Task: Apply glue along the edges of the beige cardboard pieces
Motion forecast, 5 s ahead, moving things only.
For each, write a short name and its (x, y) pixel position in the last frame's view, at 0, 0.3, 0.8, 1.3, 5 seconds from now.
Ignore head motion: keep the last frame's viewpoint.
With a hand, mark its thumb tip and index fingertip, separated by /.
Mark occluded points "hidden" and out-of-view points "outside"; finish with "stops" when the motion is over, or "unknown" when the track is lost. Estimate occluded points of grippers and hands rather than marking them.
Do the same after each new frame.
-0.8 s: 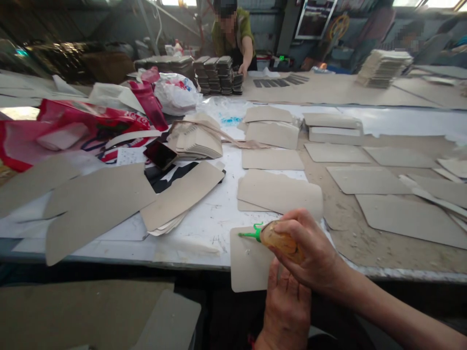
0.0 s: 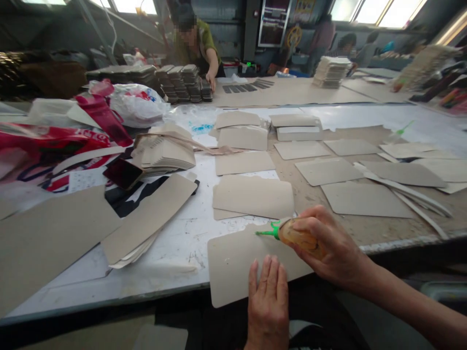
glue bottle with green nozzle: (298, 234) (325, 230) (323, 232) (260, 243) hidden
left hand: (277, 288)/(284, 269) (276, 286)/(284, 269) (278, 285)/(285, 268) (280, 288)/(286, 271) (262, 223)/(253, 206)
right hand: (297, 238)/(295, 234) (324, 235)/(322, 227) (321, 237)/(321, 228) (262, 243)/(261, 235) unknown

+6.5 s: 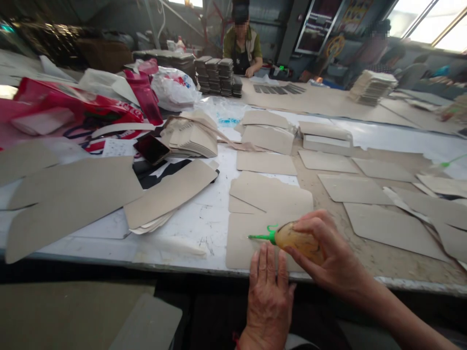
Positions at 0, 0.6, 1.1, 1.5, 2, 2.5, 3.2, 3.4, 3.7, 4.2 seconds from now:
glue bottle with green nozzle: (296, 240) (342, 248) (408, 270) (387, 272) (374, 262) (397, 275) (263, 241) (269, 239) (292, 243) (275, 243)
beige cardboard piece: (269, 242) (271, 243) (269, 246) (272, 248) (269, 250) (270, 251) (257, 259) stops
left hand: (288, 280)/(282, 254) (289, 278)/(281, 256) (278, 275)/(280, 256) (295, 283)/(304, 264) (290, 282)/(303, 265) (285, 284)/(302, 268) (279, 284)/(284, 268) (276, 283)/(283, 266) (271, 285)/(282, 266) (276, 286)/(283, 267)
right hand: (291, 243)/(294, 235) (334, 250)/(342, 237) (405, 268)/(402, 259) (376, 271)/(389, 262) (362, 262)/(374, 255) (380, 273)/(395, 262) (259, 244)/(258, 235) (267, 243)/(265, 237) (288, 246)/(287, 239) (273, 246)/(272, 239)

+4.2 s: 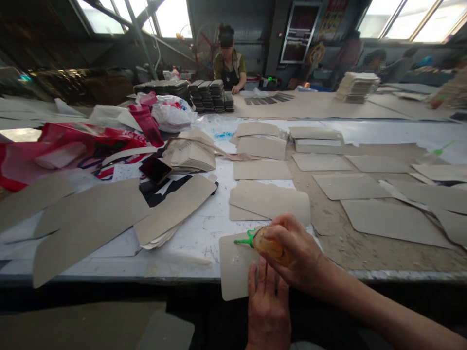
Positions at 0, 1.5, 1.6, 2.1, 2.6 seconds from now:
glue bottle with green nozzle: (270, 244) (349, 238) (342, 237) (289, 239) (295, 226)
beige cardboard piece: (259, 264) (268, 261) (268, 260) (262, 263) (268, 263)
right hand: (269, 247)/(266, 241) (343, 240)/(346, 233) (337, 241)/(339, 233) (286, 240)/(286, 234) (287, 229)/(292, 220)

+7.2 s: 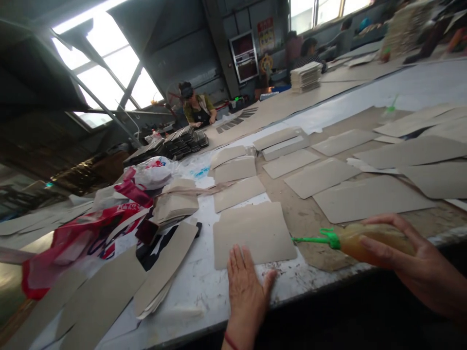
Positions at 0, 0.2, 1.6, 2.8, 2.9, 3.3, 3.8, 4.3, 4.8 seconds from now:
glue bottle with green nozzle: (371, 242) (368, 244) (259, 268) (322, 258) (324, 257) (312, 253) (321, 259) (242, 275) (225, 284)
beige cardboard piece: (254, 239) (262, 260) (246, 277) (251, 280) (252, 279) (252, 278) (251, 286) (235, 300) (230, 303)
left hand: (267, 271)/(244, 248) (290, 294)/(258, 268) (274, 312)/(271, 286) (283, 306)/(280, 280) (282, 306)/(281, 281) (281, 307)/(281, 282) (281, 313)/(284, 286) (267, 318)/(264, 292) (265, 317)/(262, 294)
right hand: (361, 238)/(366, 227) (359, 239)/(363, 228) (259, 270)/(254, 263) (319, 262)/(319, 251) (319, 261)/(319, 250) (309, 258)/(307, 248) (316, 263)/(316, 251) (242, 278)/(235, 270) (228, 285)/(217, 283)

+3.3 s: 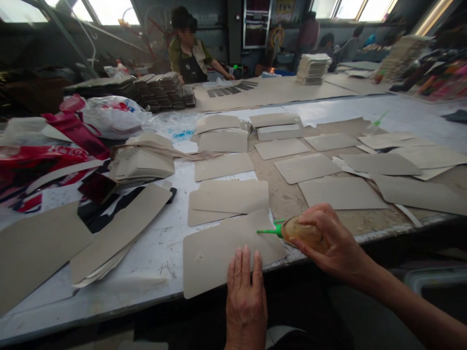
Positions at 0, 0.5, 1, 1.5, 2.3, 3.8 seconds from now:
glue bottle with green nozzle: (302, 232) (318, 238) (228, 247) (205, 255) (238, 239) (264, 232)
beige cardboard piece: (233, 251) (233, 257) (220, 268) (218, 269) (224, 265) (229, 263)
left hand: (252, 277)/(258, 255) (251, 282)/(260, 259) (238, 287)/(240, 264) (237, 286)/(238, 265) (239, 287)/(241, 263) (239, 286)/(242, 261)
right hand: (296, 236)/(299, 227) (310, 242)/(315, 230) (227, 250)/(223, 241) (207, 256)/(197, 253) (239, 242)/(234, 240) (261, 235)/(259, 228)

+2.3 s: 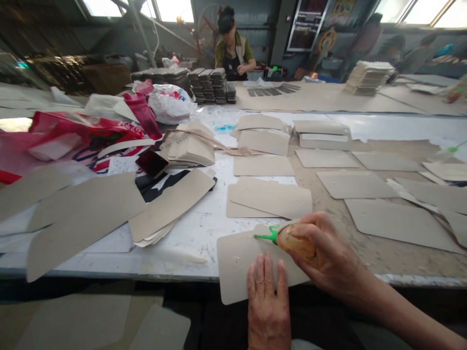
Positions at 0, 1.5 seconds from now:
glue bottle with green nozzle: (296, 241) (323, 241)
right hand: (295, 244)/(293, 241) (317, 243)/(319, 236)

